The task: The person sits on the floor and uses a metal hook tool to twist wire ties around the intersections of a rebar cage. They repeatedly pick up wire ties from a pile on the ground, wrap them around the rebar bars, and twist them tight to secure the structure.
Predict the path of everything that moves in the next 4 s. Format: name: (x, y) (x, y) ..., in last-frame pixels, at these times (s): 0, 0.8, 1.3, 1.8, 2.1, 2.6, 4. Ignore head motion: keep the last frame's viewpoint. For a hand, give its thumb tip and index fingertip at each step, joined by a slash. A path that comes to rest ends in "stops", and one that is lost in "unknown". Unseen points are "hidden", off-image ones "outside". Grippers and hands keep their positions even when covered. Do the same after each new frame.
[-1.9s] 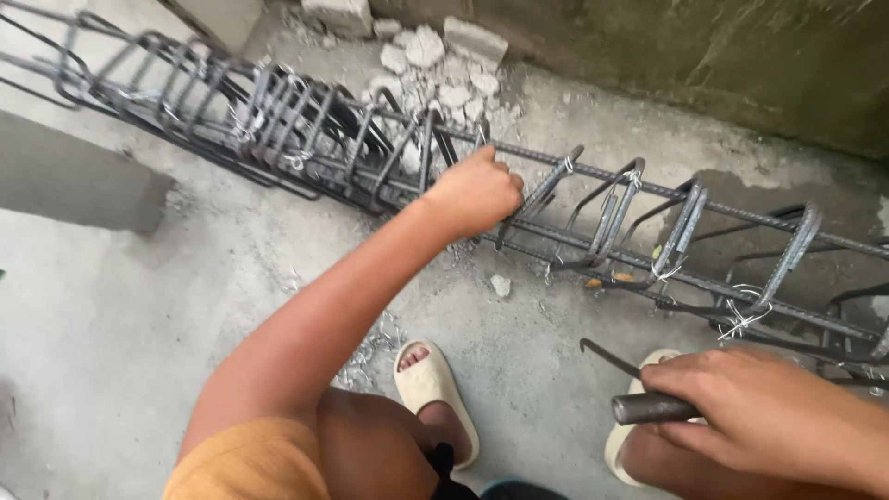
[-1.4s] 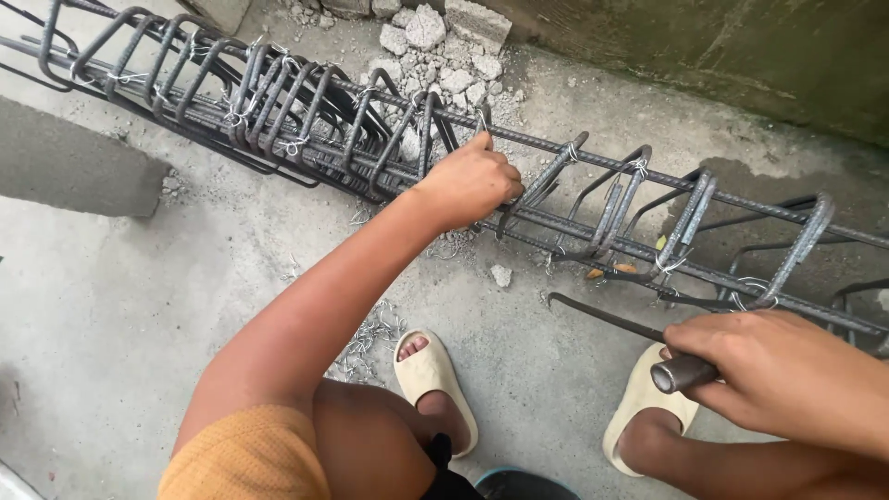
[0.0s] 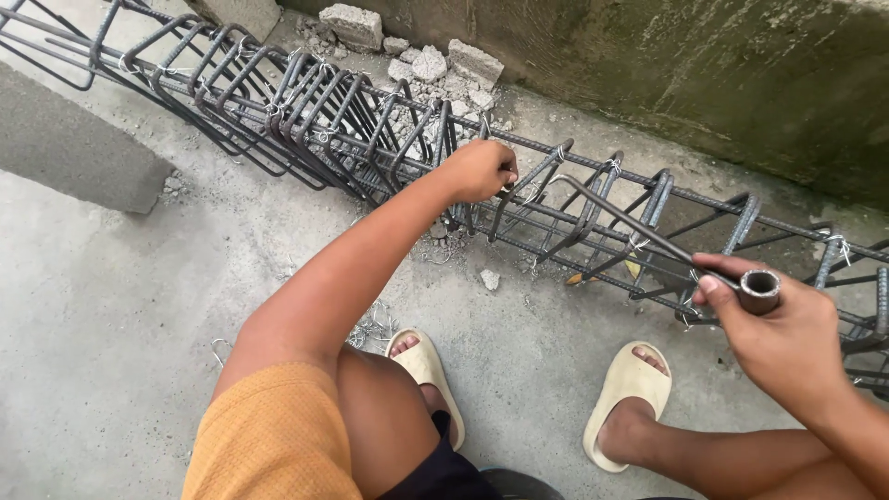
metal hook tool with T-handle: (667, 244) (594, 289) (588, 281) (628, 243) (659, 163) (598, 45) (663, 162)
left hand: (507, 176)/(507, 180) (519, 180)/(515, 181) (505, 196)/(513, 190) (504, 198)/(510, 199) (517, 196)/(522, 192) (527, 191)/(531, 170) (529, 195)/(524, 175)
right hand: (709, 288)/(701, 263) (647, 341)/(622, 321) (619, 334)/(590, 298) (670, 290)/(634, 253) (709, 178)/(669, 168) (642, 7)/(644, 18) (741, 132)/(724, 144)

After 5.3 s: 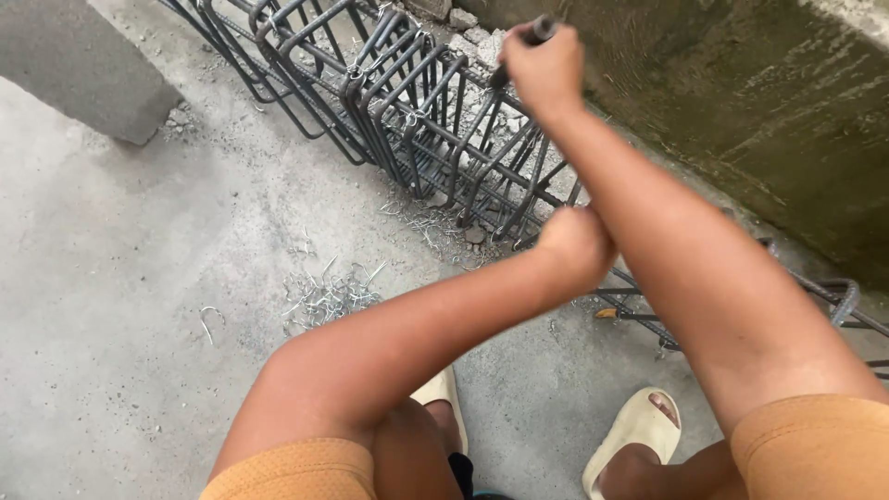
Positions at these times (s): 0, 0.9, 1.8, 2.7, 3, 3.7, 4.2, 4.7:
metal hook tool with T-handle: (517, 56) (568, 337) (622, 354) (751, 177) (701, 159) (709, 167) (790, 222) (792, 289)
silver wire tie: hidden (623, 250) (619, 238) (608, 225) (619, 229) (628, 229) (625, 222) (623, 243)
left hand: (586, 248)/(581, 246) (591, 291)/(567, 262) (625, 253)/(629, 275) (700, 296)/(715, 320) (722, 332)/(722, 357) (698, 295)/(703, 324) (692, 280)/(699, 304) (715, 250)/(743, 276)
right hand: (514, 39)/(505, 40) (530, 418)/(528, 398) (657, 386)/(614, 374) (849, 147)/(852, 113) (743, 92)/(766, 104) (745, 104)/(806, 133) outside/(870, 187) outside/(874, 305)

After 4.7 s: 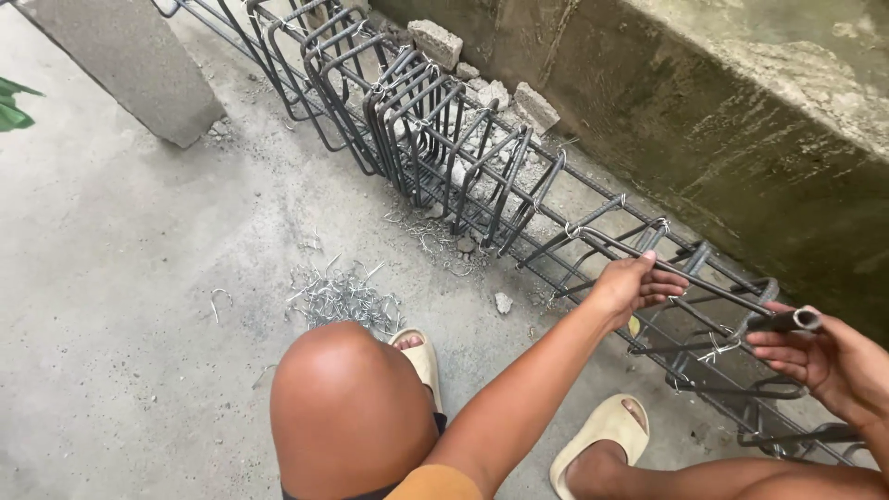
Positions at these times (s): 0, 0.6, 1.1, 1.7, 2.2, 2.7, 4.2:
metal hook tool with T-handle: (706, 286) (699, 300) (744, 276) (695, 279) (703, 284) (623, 273) (617, 285)
silver wire tie: (572, 231) (604, 234) stops
left hand: (648, 252)/(668, 273) (711, 308)/(714, 332) (558, 259)/(547, 237) (601, 252)/(575, 262) (599, 245)/(576, 249) (599, 250)/(586, 251) (582, 258)/(583, 250)
right hand: (814, 307)/(768, 303) (722, 364)/(728, 349) (749, 322)/(746, 318) (696, 309)/(687, 309) (701, 315)/(703, 336) (616, 296)/(615, 312) (603, 296)/(602, 333)

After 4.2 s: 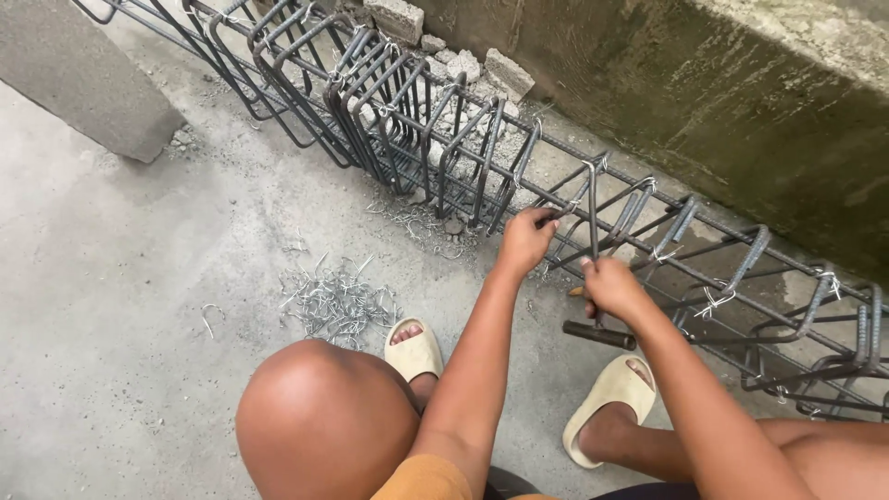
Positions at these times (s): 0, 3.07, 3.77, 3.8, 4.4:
metal hook tool with T-handle: (594, 250) (597, 330) (559, 305) (563, 307) (583, 354)
silver wire tie: hidden (311, 235) (562, 277) (565, 279) hidden
left hand: (557, 226)/(557, 217) (311, 252)/(306, 231) (553, 270)/(565, 268) (555, 272)/(568, 271) (609, 324)/(601, 314)
right hand: (581, 264)/(584, 301) (623, 342)/(607, 316) (580, 316)/(582, 296) (581, 317)/(584, 298) (621, 357)/(614, 349)

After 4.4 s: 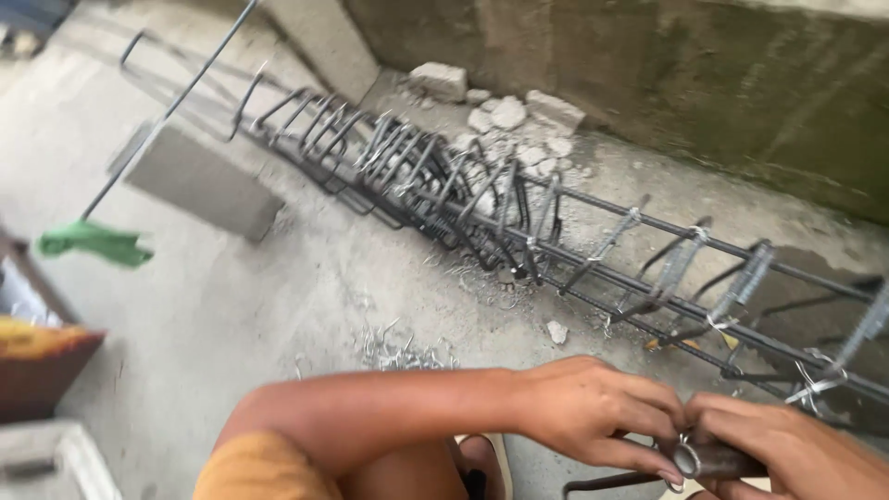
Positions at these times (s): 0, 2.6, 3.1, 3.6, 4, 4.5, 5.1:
metal hook tool with T-handle: (667, 472) hidden hidden (701, 349) (694, 367) (702, 427) (685, 436)
silver wire tie: hidden hidden hidden hidden (667, 323) (643, 358) (533, 345)
left hand: (665, 475)/(658, 450) (653, 429)/(671, 419) (650, 431)/(673, 416) (643, 400)/(623, 394) (643, 365)/(621, 359) (613, 376)/(597, 363) (558, 327)/(543, 333)

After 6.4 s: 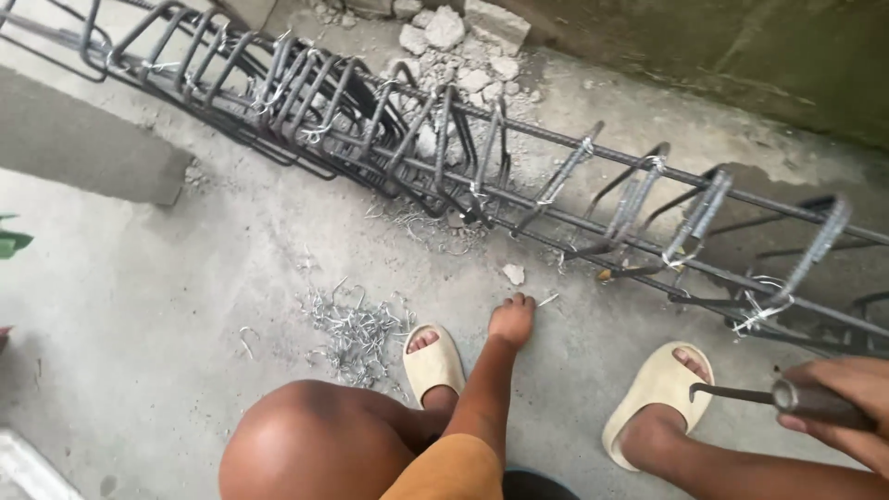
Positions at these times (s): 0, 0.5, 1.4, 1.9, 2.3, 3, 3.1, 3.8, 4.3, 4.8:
metal hook tool with T-handle: (778, 399) (719, 347) (633, 326) (616, 362) (774, 384) (703, 378) (704, 399) (704, 289) (772, 388) (857, 374)
silver wire tie: (546, 300) (542, 314) (529, 359) (550, 266) (542, 256) (578, 294) (579, 309) (542, 256) (566, 199) (562, 171)
left hand: (527, 309)/(526, 303) (552, 353)/(554, 348) (525, 375)/(528, 365) (564, 302)/(564, 296) (550, 266)/(551, 252) (604, 303)/(613, 286) (600, 316)/(605, 293) (538, 273)/(542, 255) (585, 210)/(573, 203) (573, 178)/(555, 171)
right hand: (784, 427)/(784, 391) (730, 350)/(731, 348) (622, 278)/(626, 287) (651, 363)/(597, 306) (837, 401)/(785, 356) (735, 379)/(733, 351) (736, 372)/(728, 353) (724, 281)/(723, 286) (785, 363)/(802, 368) outside

